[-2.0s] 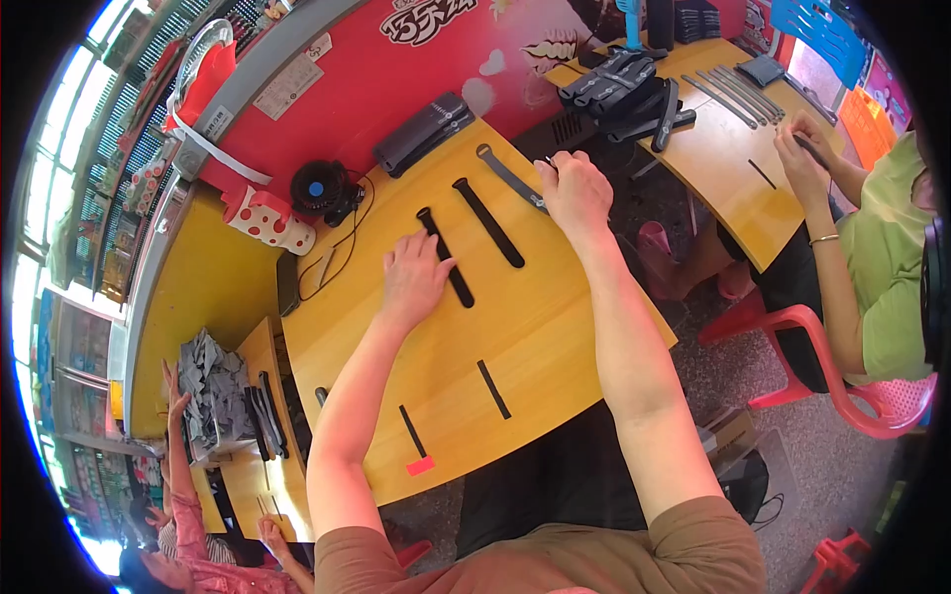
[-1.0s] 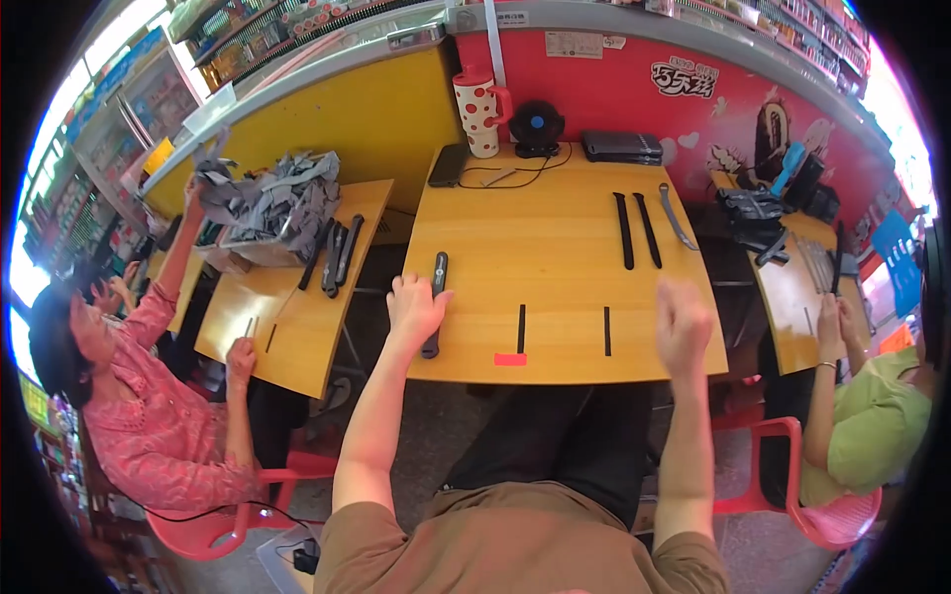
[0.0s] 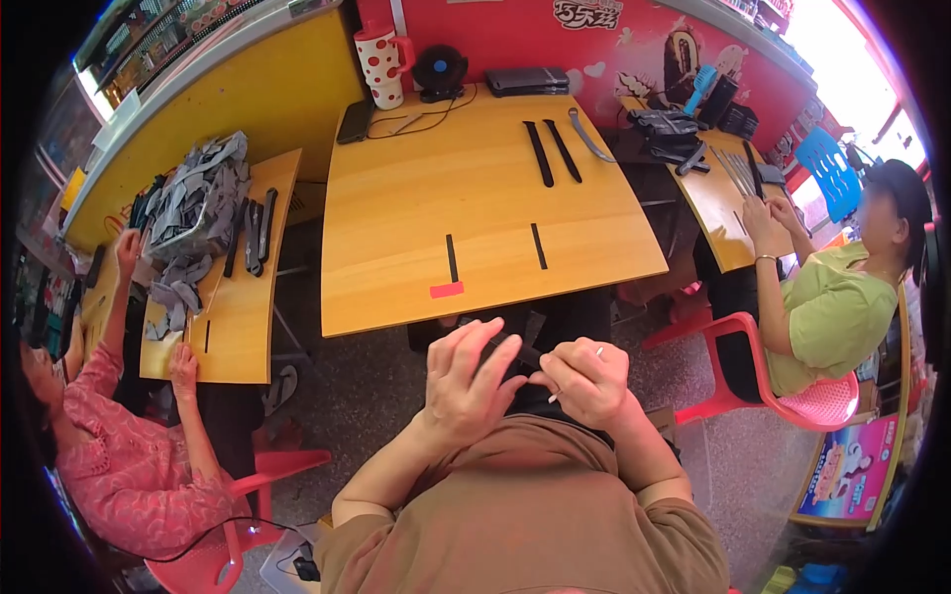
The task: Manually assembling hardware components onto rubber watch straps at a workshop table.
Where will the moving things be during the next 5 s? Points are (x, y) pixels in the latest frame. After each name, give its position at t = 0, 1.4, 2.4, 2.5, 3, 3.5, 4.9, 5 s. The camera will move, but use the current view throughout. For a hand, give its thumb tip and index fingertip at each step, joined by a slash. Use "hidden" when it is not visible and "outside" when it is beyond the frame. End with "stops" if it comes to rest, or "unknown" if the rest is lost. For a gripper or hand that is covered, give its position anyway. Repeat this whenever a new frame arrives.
dark strap bundle with white logo: (498, 347) (539, 330) (526, 326) (526, 326) (527, 320) (530, 328) hidden (526, 308)
small metal pick tool: (553, 396) hidden (547, 315) (547, 315) (542, 326) (546, 331) (544, 309) (542, 311)
left hand: (513, 373)/(512, 337) (532, 330)/(544, 329) (524, 309)/(546, 313) (524, 310)/(545, 313) (528, 323)/(540, 332) (534, 339)/(525, 347) unknown
right hand: (534, 376)/(547, 360) (554, 336)/(560, 321) (555, 325)/(555, 321) (554, 325)/(554, 323) (551, 334)/(549, 328) (555, 340)/(553, 330) (555, 318)/(553, 317) (553, 320)/(551, 318)

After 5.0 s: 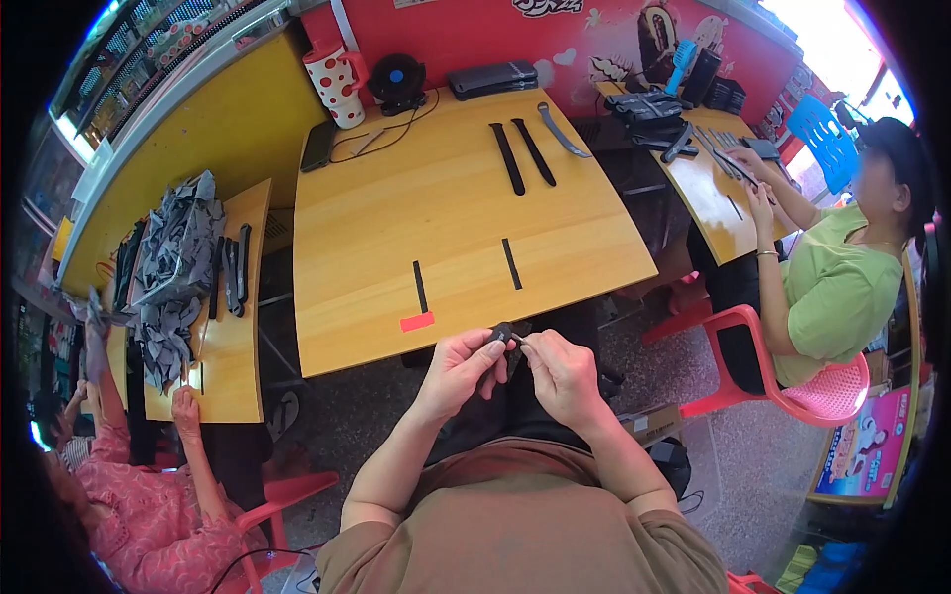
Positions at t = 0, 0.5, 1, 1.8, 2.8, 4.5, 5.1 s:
dark strap bundle with white logo: (499, 337) (500, 351) (501, 349) (478, 380) (479, 381) (366, 352) (367, 349)
small metal pick tool: (517, 339) (519, 352) (515, 352) (509, 351) (506, 356) hidden (492, 192)
black rubber watch strap: hidden hidden hidden hidden (494, 347) (449, 149) (464, 164)
left hand: (498, 342)/(515, 346) (503, 357)/(507, 356) (498, 354)/(499, 341) (495, 344)/(502, 335) (480, 316)/(490, 318) (333, 294)/(358, 292) (333, 286)/(358, 286)
right hand: (530, 347)/(528, 345) (532, 362)/(532, 359) (513, 352)/(533, 360) (511, 354)/(528, 356) (509, 363)/(533, 361) (474, 170)/(481, 168) (492, 196)/(492, 189)

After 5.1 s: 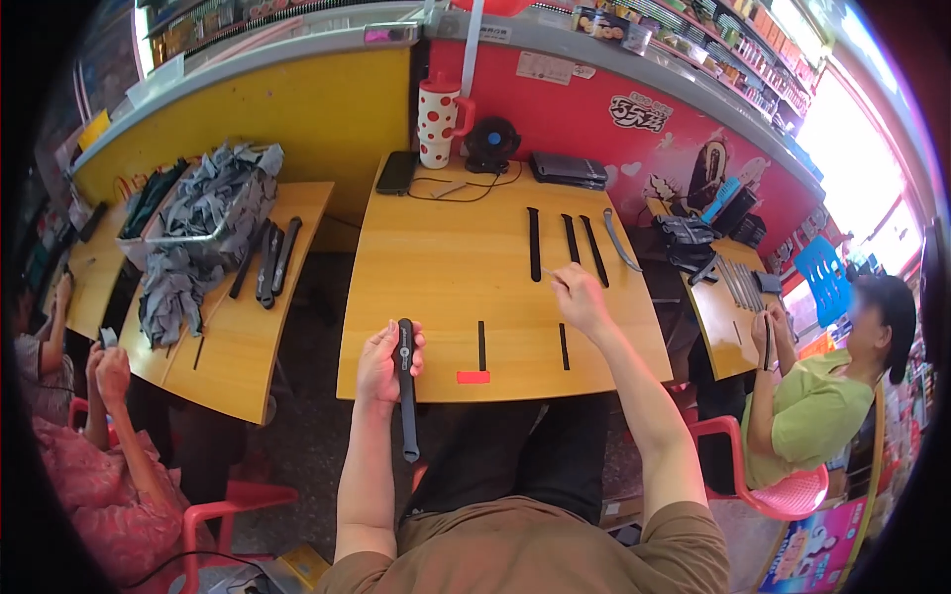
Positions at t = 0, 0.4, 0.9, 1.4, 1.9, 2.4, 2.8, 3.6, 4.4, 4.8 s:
dark strap bundle with white logo: (407, 389) (454, 411) (521, 455) (525, 455) (526, 457) (533, 455) (543, 422) (548, 424) (530, 435) (471, 443)
small metal pick tool: (553, 278) (559, 425) (562, 420) (561, 417) (558, 418) (554, 418) (556, 422) (568, 431) (543, 434) (551, 438)
left hand: (391, 320)/(415, 327) (450, 342)/(472, 351) (531, 390)/(548, 406) (537, 392)/(552, 408) (536, 393)/(551, 409) (543, 404)/(556, 410) (548, 417)/(552, 427) (551, 431)/(544, 443) (539, 441)/(538, 441) (514, 448)/(513, 448)
right hand: (553, 281)/(553, 275) (565, 435)/(560, 435) (570, 435)/(574, 426) (567, 433)/(572, 424) (565, 436)/(569, 426) (561, 442)/(567, 422) (564, 442)/(573, 415) (569, 437)/(583, 416) (563, 445)/(551, 421) (566, 449)/(545, 431)

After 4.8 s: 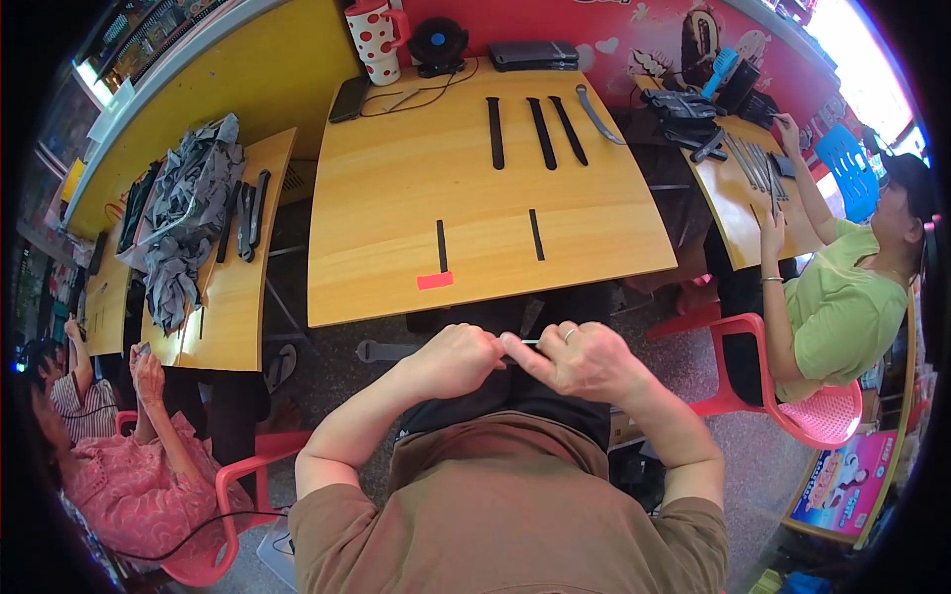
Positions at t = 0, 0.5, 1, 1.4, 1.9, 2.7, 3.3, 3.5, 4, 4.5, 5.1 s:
dark strap bundle with white logo: (446, 353) (496, 322) (499, 323) (506, 335) (486, 337) (471, 353) (471, 336) (404, 286) (337, 285) (368, 307) (363, 307)
small metal pick tool: (526, 342) (522, 325) (520, 324) (514, 323) (506, 322) (507, 310) (484, 328) (486, 381) (632, 322) (529, 220) (466, 167)
black rubber watch strap: hidden hidden hidden hidden hidden hidden (478, 319) (452, 371) (558, 387) (461, 80) (451, 131)
left hand: (494, 356)/(494, 356) (494, 327)/(506, 324) (499, 327)/(509, 326) (509, 338)/(509, 330) (499, 305)/(513, 323) (495, 308)/(509, 307) (479, 302)/(492, 302) (359, 235)/(379, 235) (298, 223)/(318, 223) (335, 251)/(353, 249) (335, 252)/(356, 251)
right hand: (547, 354)/(516, 333) (537, 335)/(537, 327) (539, 344)/(535, 325) (524, 348)/(536, 340) (514, 320)/(529, 332) (515, 316)/(522, 319) (500, 326)/(515, 331) (493, 380)/(517, 377) (629, 329)/(651, 336) (482, 50)/(496, 52) (468, 171)/(476, 169)

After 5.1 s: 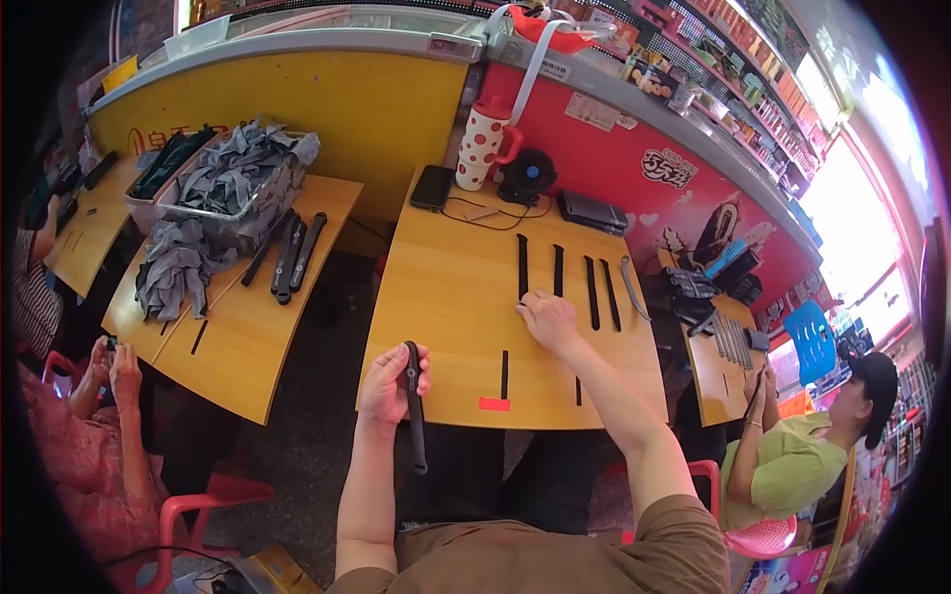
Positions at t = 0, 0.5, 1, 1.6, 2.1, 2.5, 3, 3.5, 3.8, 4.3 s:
dark strap bundle with white logo: (415, 407) (426, 412) (508, 482) (509, 483) (510, 483) (510, 483) (512, 456) (504, 464) (514, 447) (516, 461)
small metal pick tool: (522, 303) (516, 400) (544, 446) (540, 446) (539, 448) (534, 450) (534, 455) hidden hidden hidden
left hand: (401, 344)/(422, 352) (430, 364)/(447, 364) (525, 432)/(540, 441) unknown
right hand: (523, 307)/(528, 307) (529, 411)/(518, 401) (551, 458)/(550, 448) (548, 456)/(546, 445) (545, 457)/(543, 444) (540, 467)/(544, 451) (550, 466)/(550, 448) (548, 476)/(551, 467) (529, 465)/(538, 459) (540, 457)/(556, 462)

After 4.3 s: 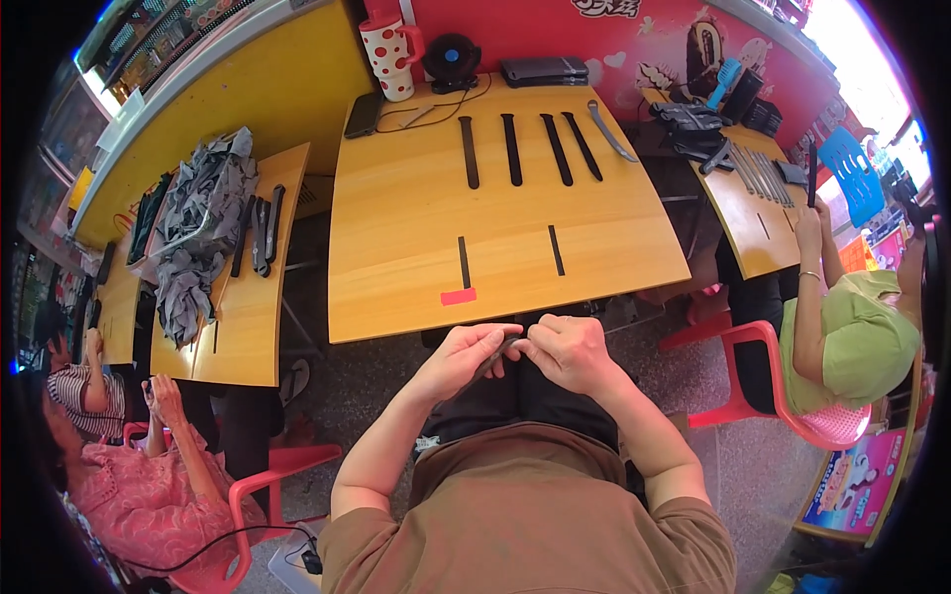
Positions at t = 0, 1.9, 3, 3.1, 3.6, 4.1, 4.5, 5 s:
dark strap bundle with white logo: (496, 353) (501, 375) (492, 367) (488, 366) (490, 372) (473, 373) (434, 302) (347, 249)
small metal pick tool: hidden (524, 345) hidden hidden hidden hidden (472, 369) hidden
black rubber watch strap: hidden hidden hidden hidden hidden hidden (466, 368) (570, 351)
left hand: (501, 334)/(522, 337) (515, 313)/(520, 326) (516, 315)/(531, 329) (515, 316)/(529, 331) (504, 304)/(514, 330) (500, 315)/(512, 337) (401, 240)/(419, 254) (294, 237)/(311, 230)
right hand: (522, 344)/(543, 347) (522, 344)/(546, 354) (527, 334)/(542, 330) (525, 336)/(539, 331) (508, 345)/(523, 336) (509, 345)/(523, 338) (480, 373)/(508, 368) (636, 376)/(655, 386)

